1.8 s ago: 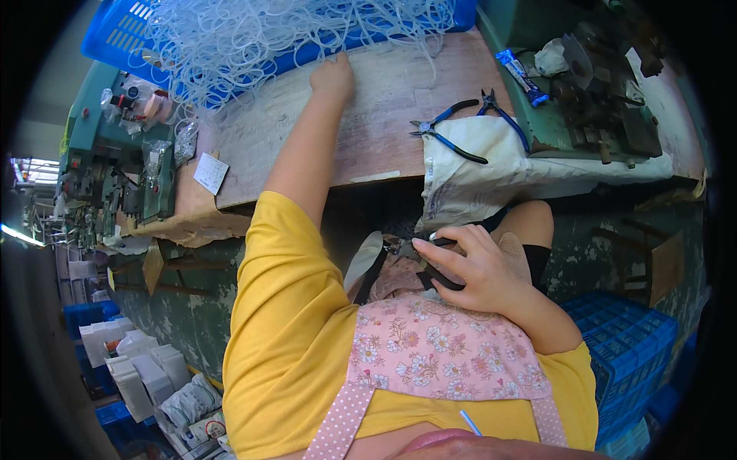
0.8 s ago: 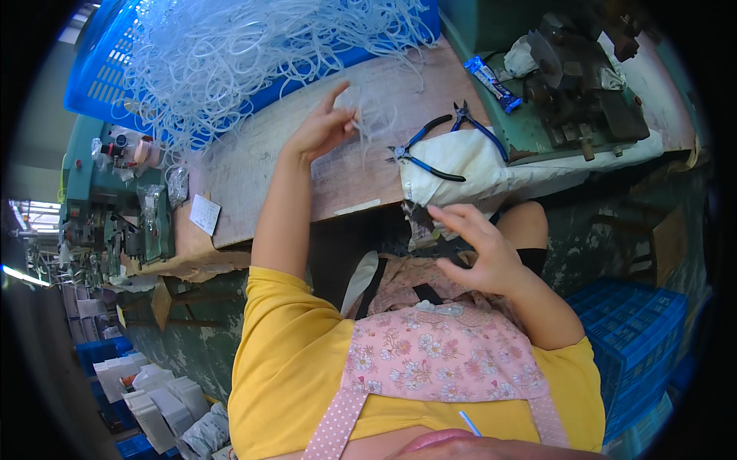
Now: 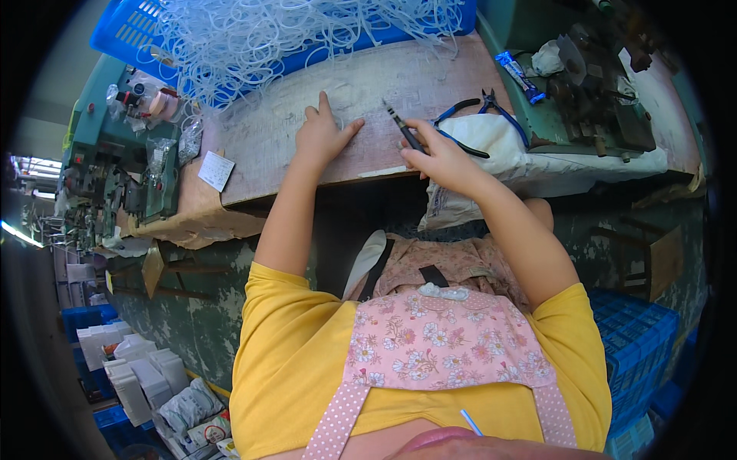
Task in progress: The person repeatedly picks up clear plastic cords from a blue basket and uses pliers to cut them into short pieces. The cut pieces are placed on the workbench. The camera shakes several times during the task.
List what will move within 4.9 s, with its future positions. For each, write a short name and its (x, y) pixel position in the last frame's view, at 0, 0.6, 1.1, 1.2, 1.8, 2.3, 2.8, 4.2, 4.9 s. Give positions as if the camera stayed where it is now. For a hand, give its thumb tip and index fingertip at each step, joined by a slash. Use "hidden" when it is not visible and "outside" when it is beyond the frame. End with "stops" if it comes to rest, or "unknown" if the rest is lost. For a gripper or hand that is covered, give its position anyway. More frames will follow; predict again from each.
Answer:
black-handled cutting pliers: (407, 131) (412, 133) (431, 115) (414, 114) (426, 101) (500, 130) (542, 192) (523, 214) (514, 208)
clear plastic eyeglass frame: (340, 113) (324, 114) (326, 103) (324, 113) (339, 117) (433, 167) (483, 197) (469, 214) (461, 205)
clear plastic eyeglass frame: (343, 110) (327, 111) (331, 94) (329, 104) (343, 104) (441, 162) (491, 196) (474, 214) (468, 204)
left hand: (340, 114)/(323, 98) (336, 128)/(334, 112) (319, 131)/(318, 113) (322, 143)/(320, 123) (322, 122)/(340, 108) (388, 198)/(402, 177) (419, 214)/(440, 202) (417, 239)/(438, 224) (409, 227)/(428, 217)
right hand: (404, 156)/(407, 123) (410, 163)/(413, 120) (433, 137)/(421, 100) (420, 134)/(407, 100) (420, 129)/(412, 98) (486, 150)/(501, 117) (527, 201)/(529, 180) (509, 219)/(507, 204) (502, 205)/(502, 188)

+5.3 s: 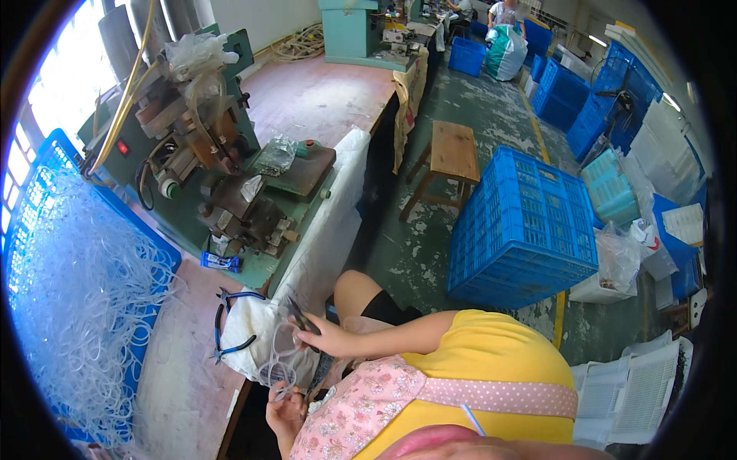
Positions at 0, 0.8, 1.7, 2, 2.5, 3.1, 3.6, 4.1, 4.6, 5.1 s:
black-handled cutting pliers: (303, 321) (259, 327) (262, 338) (261, 328) (258, 341) (259, 366) (257, 376) (221, 347) (238, 366) (244, 376)
clear plastic eyeglass frame: (281, 359) (257, 389) (271, 370) (278, 376) (288, 393) (297, 397) (298, 403) (265, 383) (249, 400) (251, 401)
clear plastic eyeglass frame: (284, 354) (253, 381) (269, 361) (276, 368) (285, 385) (292, 394) (292, 400) (251, 378) (211, 385) (209, 385)
left hand: (274, 400)/(280, 381) (260, 428)/(263, 402) (284, 408)/(278, 394) (291, 412)/(286, 396) (299, 417)/(288, 399) (317, 405)/(285, 382) (308, 408)/(289, 388) (279, 389)/(255, 372) (237, 408)/(220, 378) (243, 419)/(227, 381)
right hand: (294, 335)/(284, 324) (259, 332)/(246, 328) (257, 332)/(248, 326) (261, 354)/(246, 325) (269, 364)/(247, 337) (268, 381)/(243, 356) (269, 389)/(244, 362) (241, 367)/(215, 351) (247, 399)/(224, 359) (262, 403)/(234, 372)

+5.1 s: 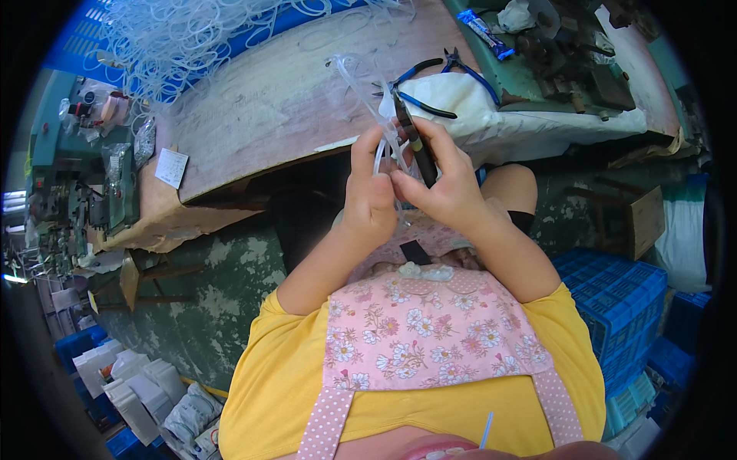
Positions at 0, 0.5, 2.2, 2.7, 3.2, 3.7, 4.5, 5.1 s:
black-handled cutting pliers: (412, 136) (424, 137) (356, 166) (423, 159) (393, 216) (387, 218) (393, 213) (405, 215)
clear plastic eyeglass frame: (389, 167) (375, 215) (359, 173) (344, 141) (298, 153) (283, 150) (336, 135) (336, 163)
clear plastic eyeglass frame: (368, 101) (392, 100) (342, 119) (363, 103) (387, 85) stops
left hand: (373, 177)/(382, 120) (345, 125)/(404, 124) (351, 191)/(353, 153) (323, 171)/(307, 122) (287, 170)/(295, 110) (281, 178)/(272, 113) (315, 144)/(351, 102) (373, 196)/(305, 136)
right hand: (391, 179)/(407, 121) (404, 165)/(416, 115) (357, 192)/(347, 159) (417, 157)/(408, 139) (415, 240)/(383, 201) (412, 241)/(374, 203) (420, 235)/(383, 202) (434, 260)/(379, 197)

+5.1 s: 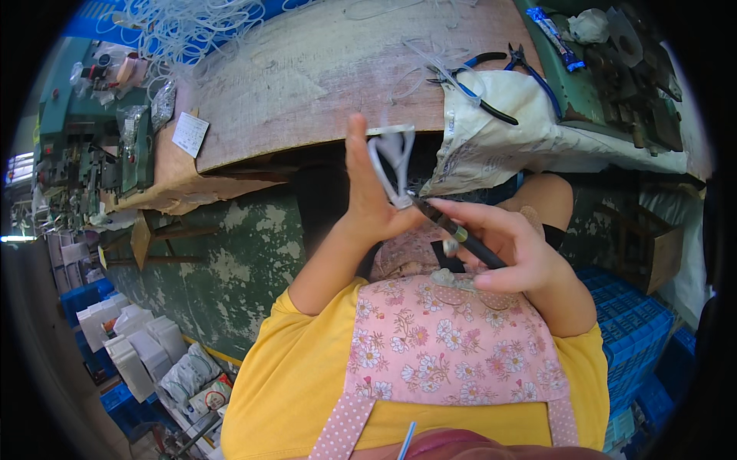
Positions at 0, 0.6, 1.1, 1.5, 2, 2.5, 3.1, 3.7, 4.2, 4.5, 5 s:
black-handled cutting pliers: (455, 231) (430, 228) (429, 225) (452, 215) (427, 222) (425, 225) (452, 216) (472, 192) (465, 182) (467, 155) (446, 157)
clear plastic eyeglass frame: (391, 167) (324, 147) (324, 147) (349, 141) (347, 143) (370, 135) outside stops
clear plastic eyeglass frame: hidden hidden hidden hidden hidden hidden hidden (326, 24) (316, 25) (283, 12) (302, 109)
left hand: (422, 204)/(350, 121) (287, 138)/(317, 84) (288, 145)/(320, 83) (318, 121)/(366, 76) (311, 126)/(361, 78) (328, 118)/(381, 85) (455, 7)/outside (326, 72)/(310, 24) (326, 43)/(279, 1) (313, 17)/outside (260, 94)/(312, 56)
right hand: (477, 286)/(428, 204) (451, 256)/(420, 213) (451, 254)/(418, 214) (461, 243)/(440, 194) (457, 254)/(421, 219) (458, 244)/(430, 203) (466, 247)/(445, 188) (478, 223)/(460, 166) (468, 217)/(452, 155) (467, 190)/(458, 122) (425, 200)/(431, 110)

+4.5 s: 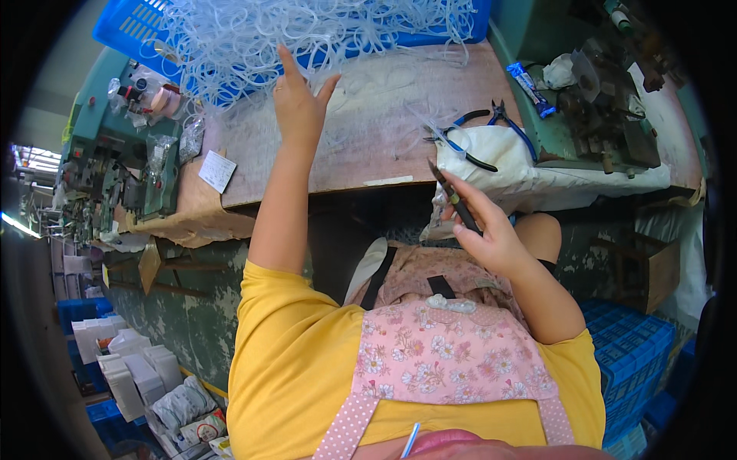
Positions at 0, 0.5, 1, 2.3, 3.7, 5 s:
black-handled cutting pliers: (454, 199) (436, 201) (416, 253) stops
clear plastic eyeglass frame: (309, 75) (323, 161) (326, 182) (394, 180) (338, 179) (365, 177)
left hand: (332, 80)/(280, 49) (291, 145)/(332, 117) (280, 177)/(327, 126) (361, 148)/(418, 148) (329, 208)/(326, 143) (348, 198)/(373, 147)
right hand: (454, 228)/(446, 172) (419, 235)/(424, 164) (440, 280)/(405, 241) (450, 273)/(415, 246) (438, 277)/(411, 237) (445, 274)/(416, 241)

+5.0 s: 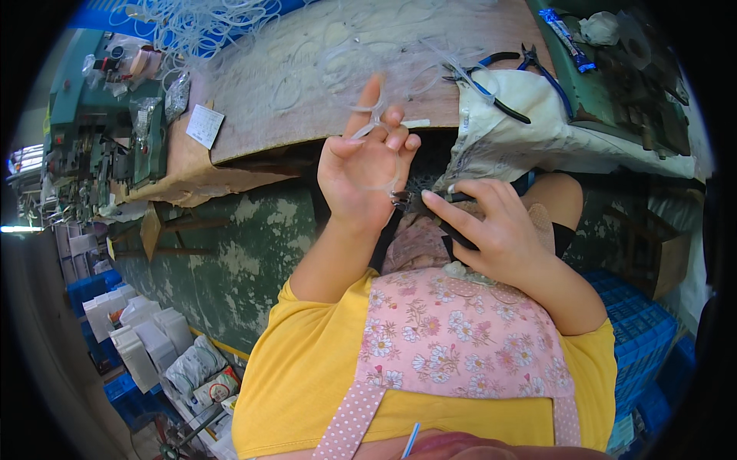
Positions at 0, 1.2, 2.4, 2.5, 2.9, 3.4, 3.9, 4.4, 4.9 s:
black-handled cutting pliers: (435, 210) (444, 197) (448, 206) (446, 213) (475, 219) (443, 217) (439, 214) (464, 223) (473, 199)
clear plastic eyeglass frame: (458, 69) (376, 120) (397, 130) (413, 128) (416, 163) (342, 129) (342, 130) hidden hidden
clear plastic eyeglass frame: (431, 80) (431, 80) (431, 80) (431, 80) (431, 80) (431, 80) (431, 80) (431, 80) (372, 67)
left hand: (351, 146)/(383, 85) (360, 102)/(368, 77) (338, 95)/(394, 81) (356, 96)/(411, 89) (434, 194)/(365, 114) (326, 149)/(316, 73) (324, 153)/(314, 73) (426, 125)/(420, 89) (346, 76)/(358, 39)
right hand: (466, 238)/(436, 200) (459, 231)/(443, 168) (474, 236)/(451, 192) (473, 240)/(444, 201) (496, 275)/(456, 193) (465, 253)/(438, 202) (468, 245)/(435, 205) (476, 258)/(458, 204) (477, 243)/(473, 180)

